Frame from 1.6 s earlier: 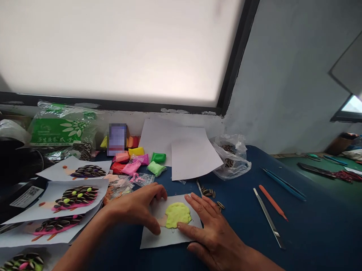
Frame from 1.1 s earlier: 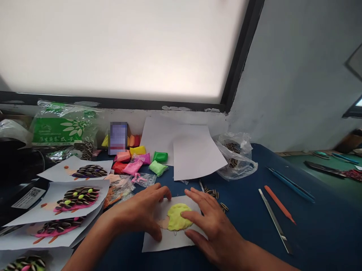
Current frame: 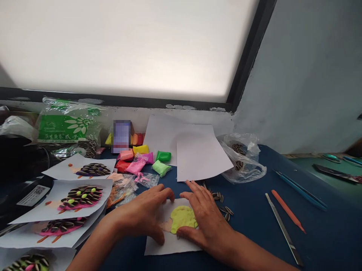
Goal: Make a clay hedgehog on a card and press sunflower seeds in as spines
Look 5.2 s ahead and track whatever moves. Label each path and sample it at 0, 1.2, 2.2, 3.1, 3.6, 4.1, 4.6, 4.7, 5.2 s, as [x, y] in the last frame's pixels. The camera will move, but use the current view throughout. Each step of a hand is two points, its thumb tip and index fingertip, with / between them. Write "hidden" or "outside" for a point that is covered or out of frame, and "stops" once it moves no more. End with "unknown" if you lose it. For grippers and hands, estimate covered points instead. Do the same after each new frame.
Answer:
left hand: [160, 241]/[173, 205] [182, 199]/[180, 201] [181, 198]/[179, 200] [179, 198]/[179, 200] [178, 197]/[179, 200] [178, 198]/[179, 199] [178, 198]/[180, 200] [179, 198]/[180, 200] [181, 196]/[182, 197]
right hand: [180, 232]/[178, 198] [201, 216]/[188, 209] [204, 223]/[188, 214] [203, 226]/[195, 215] [199, 229]/[192, 209] [187, 245]/[181, 205] [180, 247]/[175, 207] [180, 243]/[175, 205] [178, 239]/[176, 206]

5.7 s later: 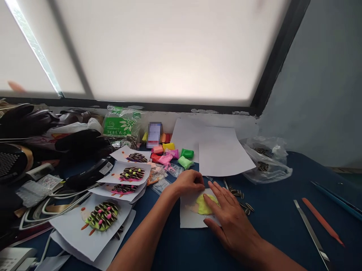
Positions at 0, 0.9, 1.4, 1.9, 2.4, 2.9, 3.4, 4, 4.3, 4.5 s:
left hand: [203, 187]/[203, 188] [204, 188]/[203, 189] [203, 188]/[203, 189] [204, 188]/[203, 189] [205, 188]/[203, 190] [197, 173]/[199, 175] [192, 173]/[198, 175] [210, 184]/[213, 179] [202, 178]/[204, 173] [202, 178]/[204, 172]
right hand: [203, 218]/[201, 197] [205, 214]/[205, 194] [205, 214]/[205, 194] [209, 213]/[203, 195] [209, 209]/[204, 191] [227, 204]/[214, 194] [231, 202]/[214, 190] [254, 169]/[247, 158] [241, 174]/[233, 171] [250, 165]/[236, 161]

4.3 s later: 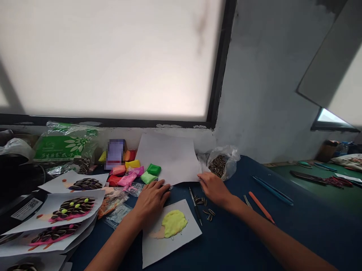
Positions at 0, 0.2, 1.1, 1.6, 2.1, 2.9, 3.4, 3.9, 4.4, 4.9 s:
handful of sunflower seeds: hidden hidden hidden [202, 169] [202, 196] [203, 188] stops
left hand: [168, 191]/[171, 186] [168, 191]/[171, 185] [169, 192]/[171, 185] [166, 191]/[166, 182] [164, 189]/[163, 181] [164, 189]/[163, 181] [164, 189]/[163, 181] [163, 189]/[161, 181] [164, 189]/[165, 188] [164, 188]/[162, 184]
right hand: [202, 179]/[196, 178] [208, 169]/[199, 168] [204, 161]/[206, 158] [198, 163]/[198, 172] [206, 184]/[198, 178] [206, 164]/[207, 160] [211, 154]/[211, 153] [202, 182]/[199, 184] [192, 198]/[196, 202] [199, 206]/[204, 211]

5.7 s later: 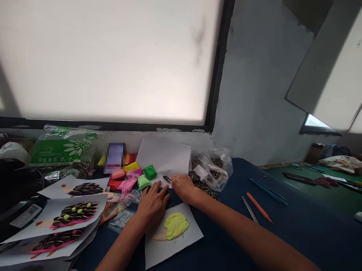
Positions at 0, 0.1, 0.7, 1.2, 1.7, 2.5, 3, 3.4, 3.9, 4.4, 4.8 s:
single striped sunflower seed: hidden hidden hidden hidden hidden [179, 215] [178, 214] [172, 218] [179, 200] hidden hidden
left hand: [167, 193]/[168, 185] [167, 193]/[168, 185] [166, 191]/[169, 192] [165, 210]/[169, 211] [166, 211]/[168, 214] [160, 214]/[164, 218] [161, 214]/[166, 217] [161, 214]/[165, 215] [162, 212]/[164, 214] [169, 195]/[171, 195] [130, 193]/[136, 189]
right hand: [171, 186]/[172, 182] [169, 186]/[170, 180] [196, 187]/[194, 194] [198, 197]/[193, 200] [204, 205]/[199, 208] [183, 215]/[177, 218] [181, 212]/[175, 214] [177, 217]/[171, 221] [183, 200]/[178, 202] [191, 196]/[187, 202] [190, 197]/[185, 203]

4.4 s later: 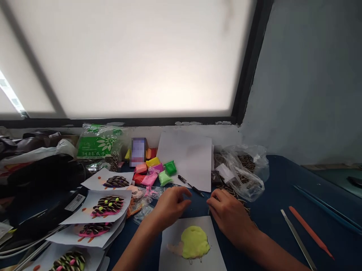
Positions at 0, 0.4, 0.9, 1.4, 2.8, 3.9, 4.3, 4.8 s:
small clear packet of orange clay: [139, 204] [139, 204] [139, 204] [139, 204] [172, 180] [180, 200] stops
left hand: [189, 200]/[190, 198] [151, 191]/[157, 186] [161, 186]/[165, 181] [163, 188]/[169, 174] [165, 162]/[166, 165] [190, 191]/[187, 194] [184, 189]/[181, 190] [187, 190]/[182, 191]
right hand: [213, 203]/[209, 209] [212, 205]/[207, 210] [213, 205]/[206, 210] [209, 208]/[202, 214] [183, 178]/[181, 181] [189, 189]/[186, 190] [190, 188]/[192, 192] [189, 190]/[190, 194]

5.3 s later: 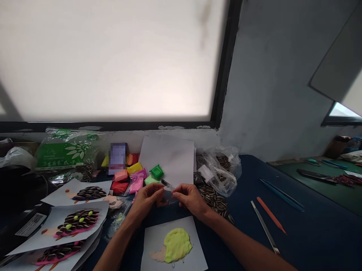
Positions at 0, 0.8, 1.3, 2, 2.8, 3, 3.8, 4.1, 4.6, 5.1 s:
small clear packet of orange clay: [165, 198] [168, 197] [169, 199] [168, 200] [166, 196] [166, 191] [169, 188] stops
left hand: [167, 188]/[164, 189] [171, 191]/[168, 197] [173, 194]/[168, 196] [173, 194]/[168, 202] [169, 193]/[165, 188] [166, 187]/[159, 183] [174, 192]/[174, 195] [173, 194]/[173, 196] stops

